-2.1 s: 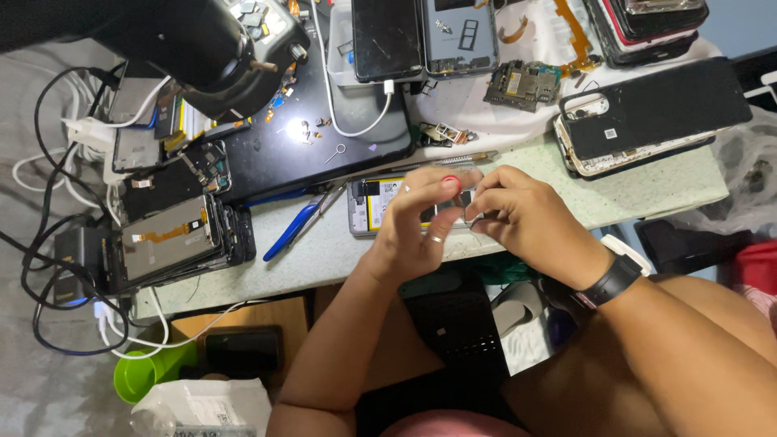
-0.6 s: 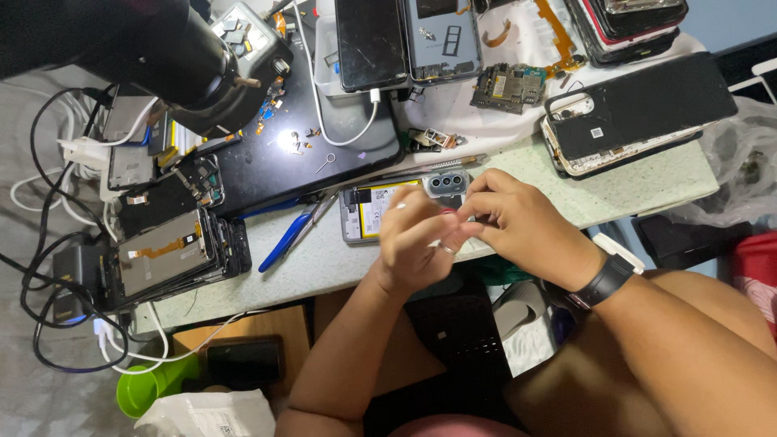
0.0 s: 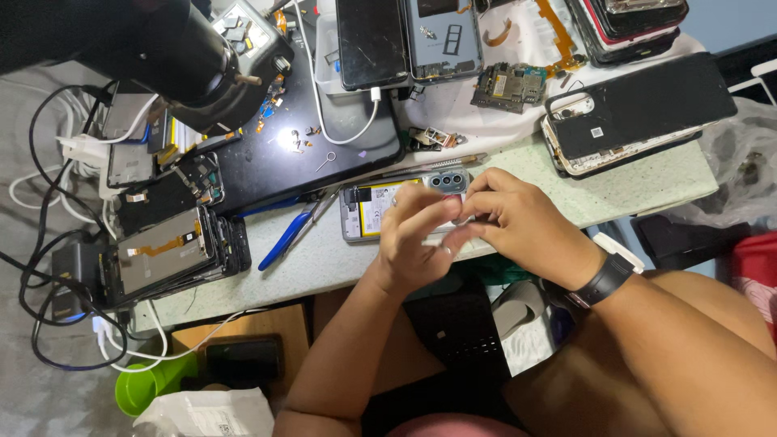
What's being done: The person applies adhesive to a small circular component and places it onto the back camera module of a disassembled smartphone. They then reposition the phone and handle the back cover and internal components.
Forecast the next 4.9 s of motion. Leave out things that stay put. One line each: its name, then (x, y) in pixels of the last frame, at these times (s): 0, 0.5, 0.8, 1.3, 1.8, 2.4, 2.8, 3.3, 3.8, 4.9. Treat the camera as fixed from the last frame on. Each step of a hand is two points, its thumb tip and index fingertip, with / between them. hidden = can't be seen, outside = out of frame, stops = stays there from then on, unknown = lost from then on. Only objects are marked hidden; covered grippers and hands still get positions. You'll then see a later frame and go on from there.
red-capped precision screwdriver: (455, 206) (427, 198) (430, 199) (449, 197) (464, 201) (458, 205) (473, 204) (466, 206) (463, 205) (461, 197)
left hand: (475, 225)/(453, 199) (454, 213)/(418, 192) (458, 215)/(422, 193) (469, 218)/(445, 192) (470, 219)/(460, 196) (486, 217)/(466, 195) (479, 221)/(468, 205) (478, 218)/(461, 201) (478, 221)/(460, 200) (475, 218)/(454, 189)
right hand: (467, 230)/(461, 214) (467, 231)/(454, 215) (463, 233)/(458, 218) (486, 215)/(483, 205) (481, 222)/(479, 212) stops

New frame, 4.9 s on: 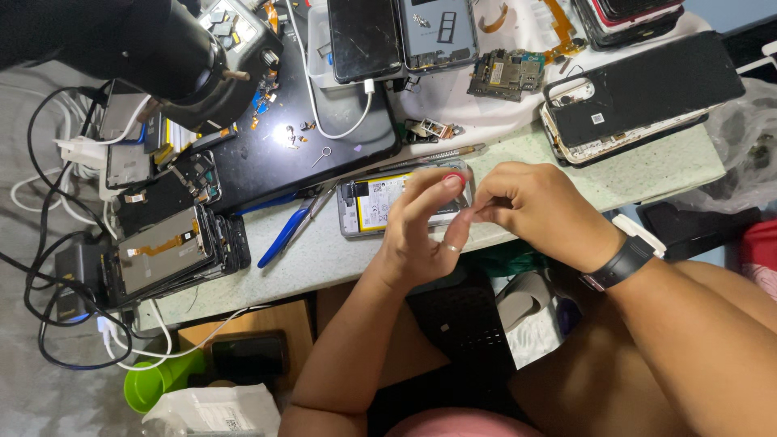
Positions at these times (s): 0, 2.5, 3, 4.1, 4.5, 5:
opened smartphone with yellow-edged battery: (402, 200) (402, 200) (387, 210) (411, 205) (420, 203) (423, 206)
red-capped precision screwdriver: (458, 188) (379, 174) (301, 178) (348, 201) stops
left hand: (472, 210)/(449, 180) (408, 176)/(348, 175) (322, 189)/(251, 167) (364, 197)/(351, 186) (362, 199)/(355, 180) (364, 198)/(357, 180)
right hand: (477, 217)/(478, 205) (525, 12)/(528, 7) (451, 230)/(465, 210) (486, 227)/(479, 158) (494, 216)/(488, 151) (505, 195)/(484, 156)

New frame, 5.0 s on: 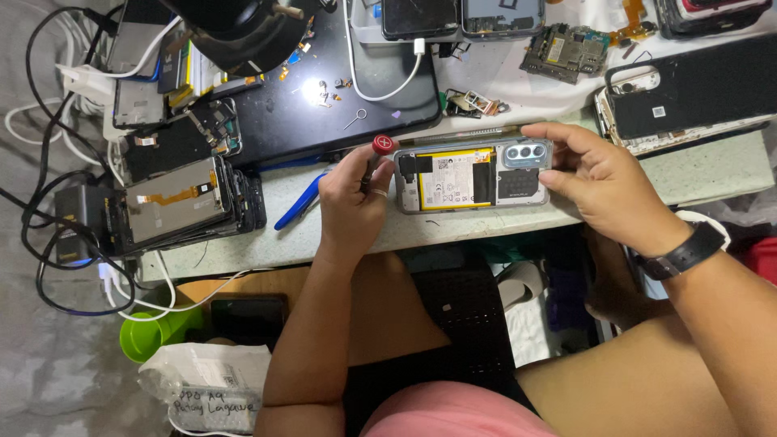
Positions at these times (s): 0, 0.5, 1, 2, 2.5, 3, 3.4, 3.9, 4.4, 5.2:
red-capped precision screwdriver: (375, 161) (377, 162) (379, 168) (379, 161) (381, 161) (383, 162) (383, 163) (384, 164) (389, 166) (410, 139)
left hand: (392, 163)/(389, 143) (394, 163)/(391, 145) (401, 167)/(402, 152) (398, 161)/(400, 146) (398, 163)/(397, 144) (397, 165)/(394, 148) (395, 163)/(391, 147) (397, 165)/(392, 149) (403, 167)/(399, 149) (406, 149)/(413, 120)
right hand: (541, 178)/(525, 134) (541, 175)/(525, 133) (546, 172)/(528, 128) (541, 173)/(530, 132) (540, 175)/(529, 132) (539, 174)/(525, 131) (523, 170)/(526, 140) (526, 173)/(536, 152) (522, 189)/(543, 151) (516, 191)/(527, 139)

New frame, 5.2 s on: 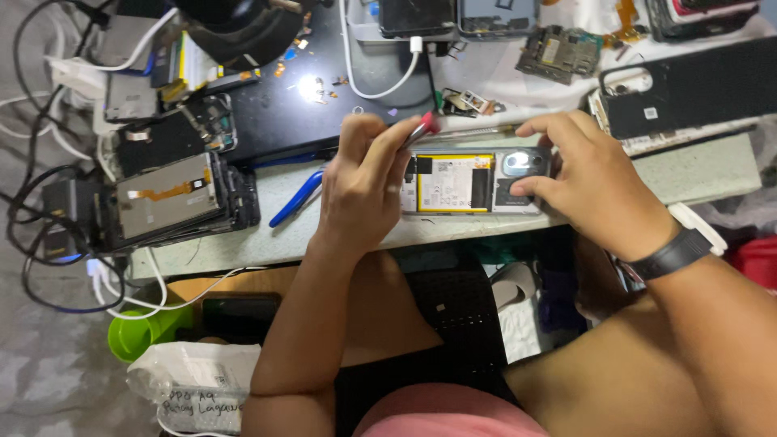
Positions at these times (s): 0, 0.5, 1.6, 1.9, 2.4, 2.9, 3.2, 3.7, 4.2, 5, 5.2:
opened smartphone with yellow-edged battery: (471, 182) (484, 198) (498, 153) (505, 162) (519, 157) (555, 129) (547, 134) (553, 144) (549, 141) (540, 117) (565, 134)
red-capped precision screwdriver: (410, 138) (378, 164) (363, 165) stops
left hand: (405, 149)/(412, 119) (371, 173)/(375, 157) (445, 185)/(443, 165) (462, 199)/(453, 184) (479, 215)/(472, 191) (387, 308)/(379, 310) (326, 335)/(316, 339) (334, 326)/(324, 330) (490, 232)/(487, 219) (511, 148)/(512, 125) (469, 116)/(475, 105)
right hand: (513, 191)/(525, 140) (530, 208)/(532, 169) (532, 155)/(524, 109) (506, 174)/(541, 85) (509, 182)/(595, 72) (524, 168)/(627, 61) (512, 182)/(600, 70) (521, 193)/(604, 85) (524, 197)/(601, 84) (510, 165)/(593, 42) (536, 179)/(629, 63)

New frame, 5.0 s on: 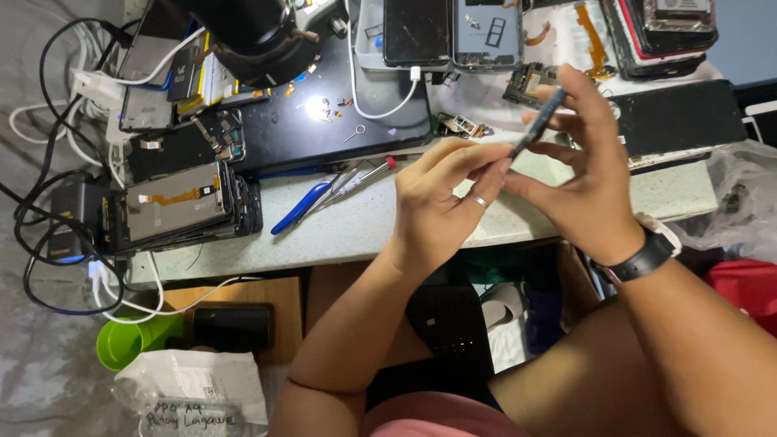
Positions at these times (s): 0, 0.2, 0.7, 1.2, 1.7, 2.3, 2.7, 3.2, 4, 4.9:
opened smartphone with yellow-edged battery: (524, 141) (546, 157) (562, 145) (560, 131) (559, 126) (496, 167) (506, 161) (503, 164) (500, 165) (512, 173)
silver SIM card tray: (466, 125) (466, 125) hidden hidden hidden (464, 157) hidden hidden hidden (305, 141)
left hand: (500, 167)/(502, 147) (463, 140)/(468, 130) (466, 141)/(468, 140) (468, 120)/(465, 117) (468, 118)/(476, 103) (496, 126)/(478, 112) (502, 134)/(503, 109) (506, 141)/(485, 104) (428, 125)/(411, 88) (310, 146)/(298, 122)
right hand: (498, 183)/(567, 81) (521, 197)/(596, 99) (539, 182)/(625, 77) (539, 156)/(627, 53) (538, 150)/(626, 47) (506, 158)/(528, 75) (510, 156)/(533, 69) (509, 159)/(533, 69) (503, 167)/(532, 75) (516, 179)/(531, 79)

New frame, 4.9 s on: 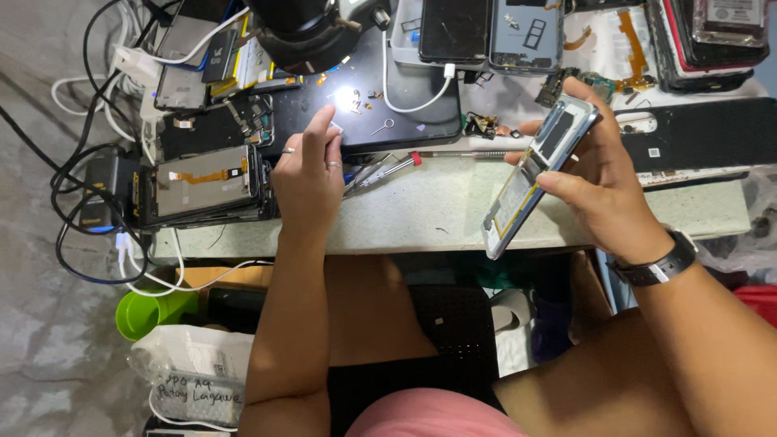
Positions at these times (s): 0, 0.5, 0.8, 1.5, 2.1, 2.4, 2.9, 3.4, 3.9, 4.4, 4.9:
opened smartphone with yellow-edged battery: (539, 176) (491, 285) (520, 271) (555, 157) (543, 151) (544, 147) (552, 145) (561, 146) (567, 144) (573, 141) (560, 140)
silver SIM card tray: (334, 129) (575, 123) (609, 126) (700, 133) stops
left hand: (336, 135)/(328, 109) (599, 124)/(639, 70) (697, 138)/(774, 98) (517, 173)/(526, 152) (528, 171)/(532, 145) (534, 178)/(537, 146) (535, 165)/(533, 148) (547, 168)/(548, 151) (551, 169)/(554, 151) (552, 180)/(558, 141) (523, 208)/(535, 140)
right hand: (543, 182)/(569, 81) (506, 342)/(478, 236) (521, 335)/(511, 213) (538, 185)/(619, 71) (517, 188)/(596, 82) (516, 189)/(592, 77) (544, 175)/(600, 72) (557, 168)/(602, 74) (559, 175)/(607, 72) (557, 183)/(620, 69) (525, 203)/(605, 99)

